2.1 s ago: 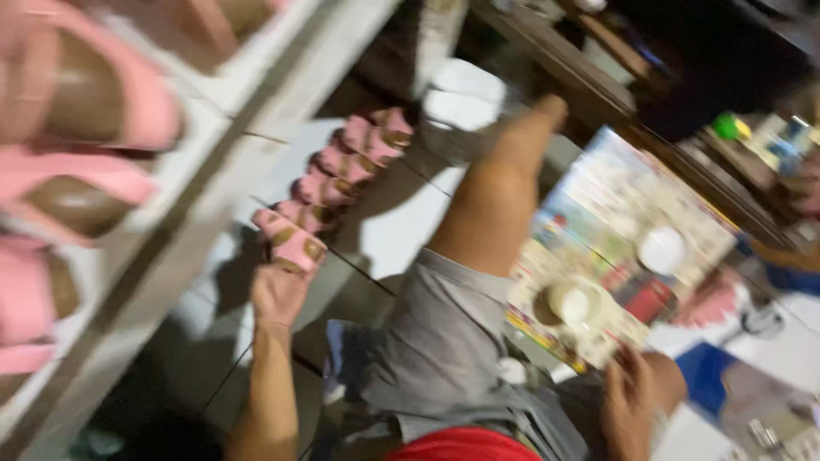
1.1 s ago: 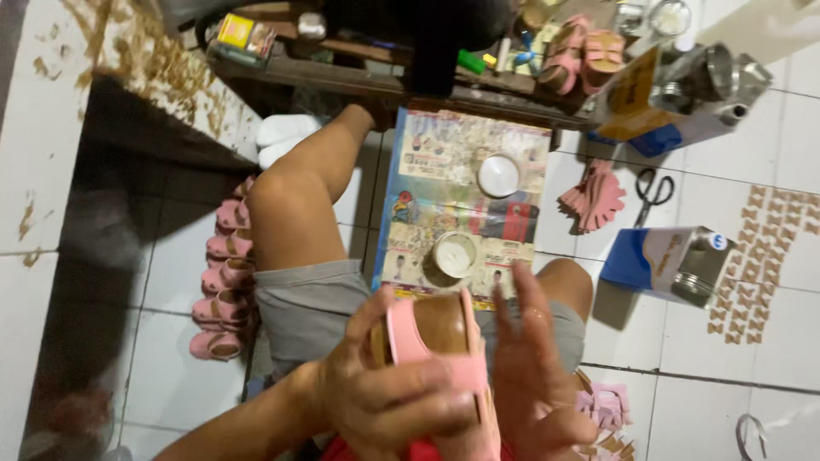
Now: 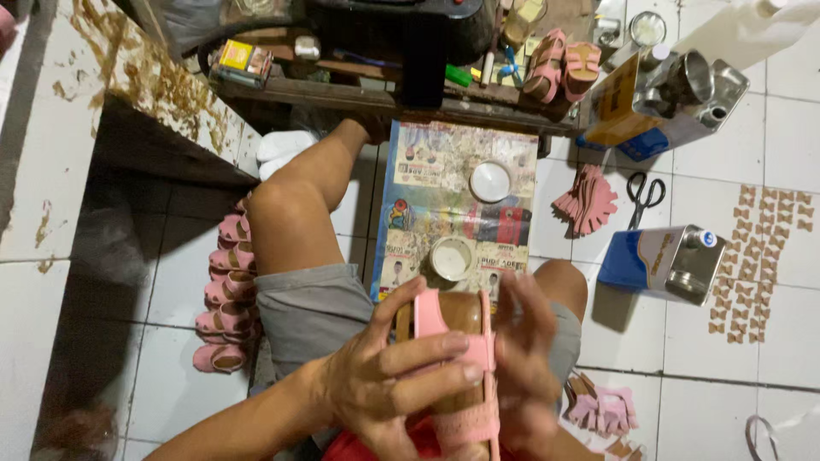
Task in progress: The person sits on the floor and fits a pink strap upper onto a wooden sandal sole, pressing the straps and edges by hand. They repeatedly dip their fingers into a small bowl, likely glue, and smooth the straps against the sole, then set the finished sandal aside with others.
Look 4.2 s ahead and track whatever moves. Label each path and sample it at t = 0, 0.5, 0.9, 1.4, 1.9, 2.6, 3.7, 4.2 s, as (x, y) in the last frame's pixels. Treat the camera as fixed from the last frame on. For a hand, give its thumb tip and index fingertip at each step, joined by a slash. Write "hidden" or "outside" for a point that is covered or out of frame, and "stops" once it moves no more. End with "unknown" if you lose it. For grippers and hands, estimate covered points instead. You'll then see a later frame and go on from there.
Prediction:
pink strap sandal on wooden last: (451, 369) (452, 369) (455, 365) (454, 368) (451, 364) (452, 351) (455, 325) (436, 310)
left hand: (455, 450)/(465, 414) (466, 439)/(470, 421) (469, 444)/(474, 412) (474, 423)/(468, 428) (462, 389)/(461, 409) (461, 371)/(462, 382) (445, 341)/(466, 308) (437, 332)/(445, 292)
right hand: (537, 446)/(500, 379) (555, 407)/(488, 317) (505, 421)/(497, 360) (509, 413)/(488, 356) (559, 446)/(488, 356) (531, 422)/(474, 347) (522, 428)/(489, 341) (539, 357)/(484, 317)

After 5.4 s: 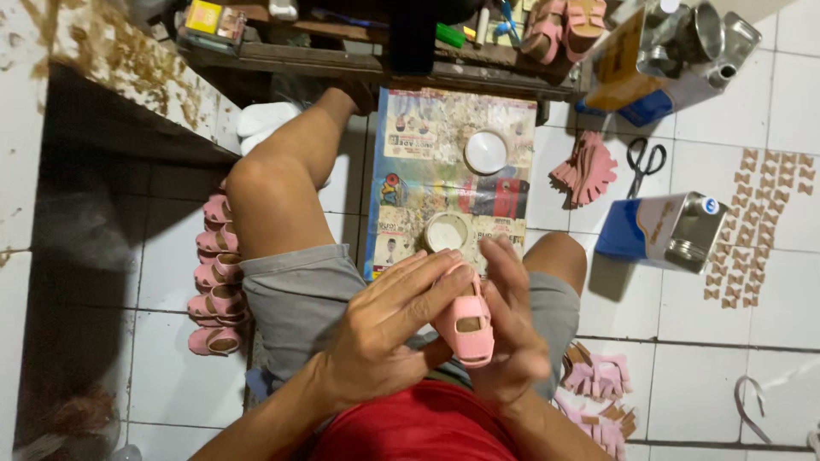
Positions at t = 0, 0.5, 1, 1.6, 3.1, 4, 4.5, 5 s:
pink strap sandal on wooden last: (464, 318) (467, 318) (467, 337) (464, 354) (447, 308) (447, 316) (450, 325) (441, 321)
left hand: (453, 341)/(461, 273) (471, 365)/(471, 261) (478, 384)/(486, 280) (483, 349)/(495, 310) (455, 268)/(473, 285) (447, 265)/(477, 282) (449, 284)/(478, 287) (449, 315)/(458, 273)
right hand: (490, 344)/(480, 283) (520, 346)/(485, 283) (540, 363)/(502, 293) (530, 364)/(500, 291) (542, 449)/(494, 356) (516, 428)/(475, 342) (527, 457)/(481, 359) (521, 439)/(486, 354)

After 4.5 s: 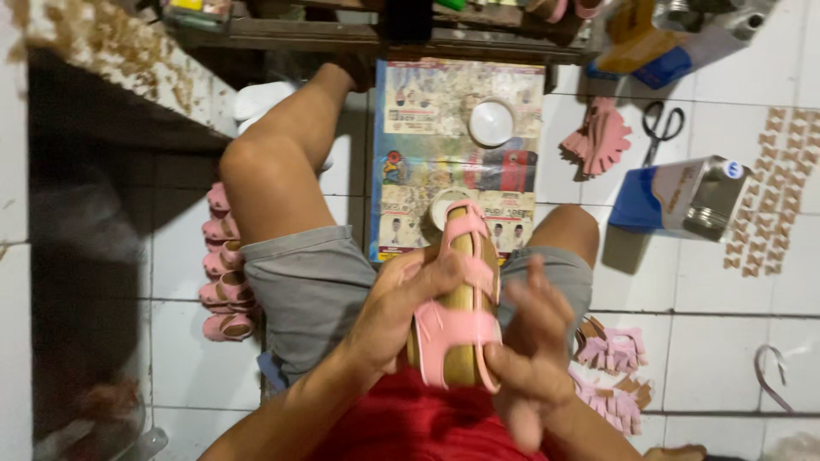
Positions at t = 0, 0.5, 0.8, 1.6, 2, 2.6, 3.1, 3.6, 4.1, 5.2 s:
pink strap sandal on wooden last: (457, 301) (446, 297) (372, 270) (435, 290) (443, 292) (448, 311) (453, 322) (461, 339) (475, 350) (488, 333)
left hand: (454, 258)/(485, 261) (454, 290)/(463, 246) (353, 250)/(384, 236) (436, 268)/(453, 248) (451, 275)/(463, 244) (456, 300)/(471, 263) (461, 313)/(475, 274) (476, 339)/(485, 290) (497, 377)/(498, 294) (500, 404)/(498, 264)
right hand: (542, 434)/(491, 335) (535, 415)/(496, 330) (445, 230)/(453, 202) (515, 366)/(467, 286) (535, 377)/(471, 292) (542, 389)/(481, 301) (523, 358)/(484, 288) (554, 413)/(504, 319) (582, 405)/(517, 304) (612, 406)/(538, 325)

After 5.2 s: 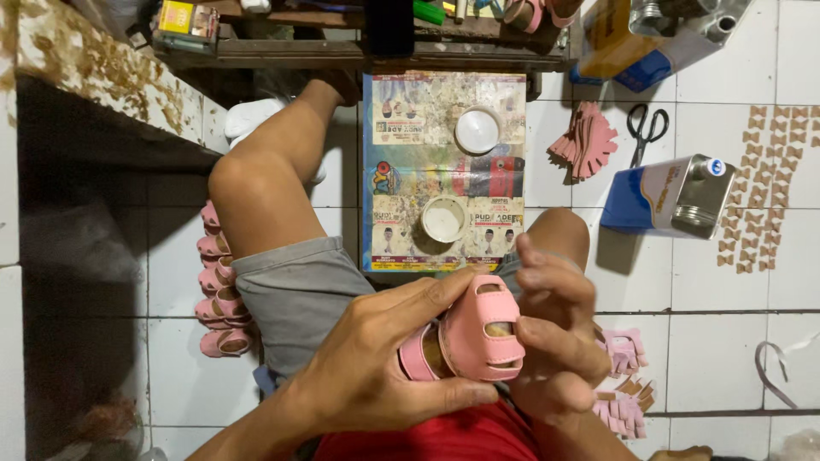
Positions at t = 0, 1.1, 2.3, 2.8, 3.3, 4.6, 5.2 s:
pink strap sandal on wooden last: (471, 333) (481, 339) (351, 296) (429, 307) (412, 297) (438, 277) (460, 297)
left hand: (487, 403)/(477, 265) (446, 351)/(482, 296) (278, 246)/(358, 234) (363, 238)/(426, 243) (338, 237)/(397, 252) (404, 362)/(371, 211) (430, 374)/(410, 275)
right hand: (598, 400)/(522, 324) (589, 393)/(544, 313) (444, 241)/(449, 219) (517, 268)/(442, 265) (420, 367)/(395, 249) (508, 357)/(434, 262) (574, 372)/(475, 300)

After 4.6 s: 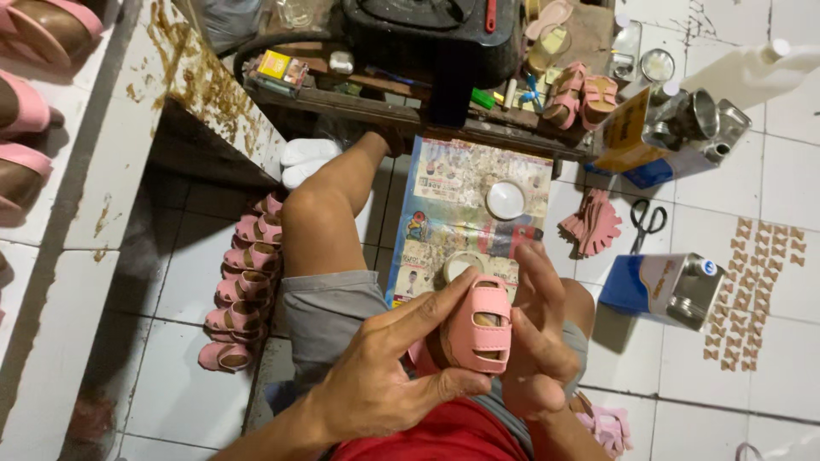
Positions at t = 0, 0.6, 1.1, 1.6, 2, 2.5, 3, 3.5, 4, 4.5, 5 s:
pink strap sandal on wooden last: (471, 328) (489, 350) (490, 363) (354, 300) (209, 393) outside outside hidden hidden hidden hidden
pink strap sandal on wooden last: (236, 319) (236, 319) (236, 319) (236, 319) (236, 319) (240, 320) (244, 321) (248, 322) (223, 331) (246, 262) (433, 363)
left hand: (483, 393)/(473, 269) (496, 408)/(514, 324) (489, 418)/(512, 375) (207, 338)/(276, 303) outside (188, 385)/(218, 384) (243, 314)/(262, 322) (233, 280)/(183, 314) (175, 316)/(194, 291) (237, 272)/(248, 220) (468, 394)/(470, 376)
right hand: (565, 402)/(517, 316) (614, 424)/(540, 352) (647, 410)/(515, 328) outside/(359, 293) outside outside (307, 355)/(281, 290) (514, 288)/(523, 261) (483, 298)/(489, 271) (453, 290)/(458, 262) (567, 391)/(514, 310)

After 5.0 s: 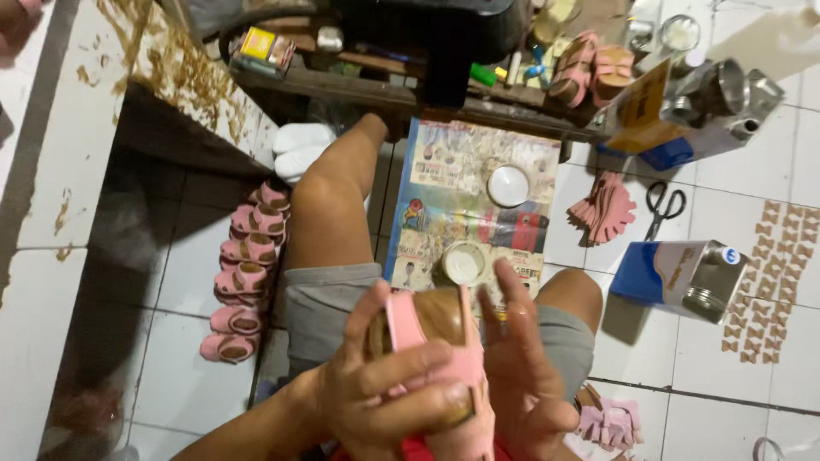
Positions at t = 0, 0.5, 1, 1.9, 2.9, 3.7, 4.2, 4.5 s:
pink strap sandal on wooden last: (433, 365) (458, 381) (454, 377) (459, 379) (451, 373) (449, 362) (449, 357) (446, 353)
left hand: (462, 417)/(462, 399) (452, 445)/(478, 422) outside/(467, 405) outside/(487, 458) (480, 446)/(471, 457) (465, 396)/(459, 421) (466, 395)/(464, 416) (464, 387)/(461, 406)
right hand: (580, 416)/(518, 318) (543, 407)/(517, 334) outside/(519, 388) (573, 432)/(498, 348) outside/(510, 394) (521, 422)/(470, 349) outside/(499, 387) outside/(488, 387)

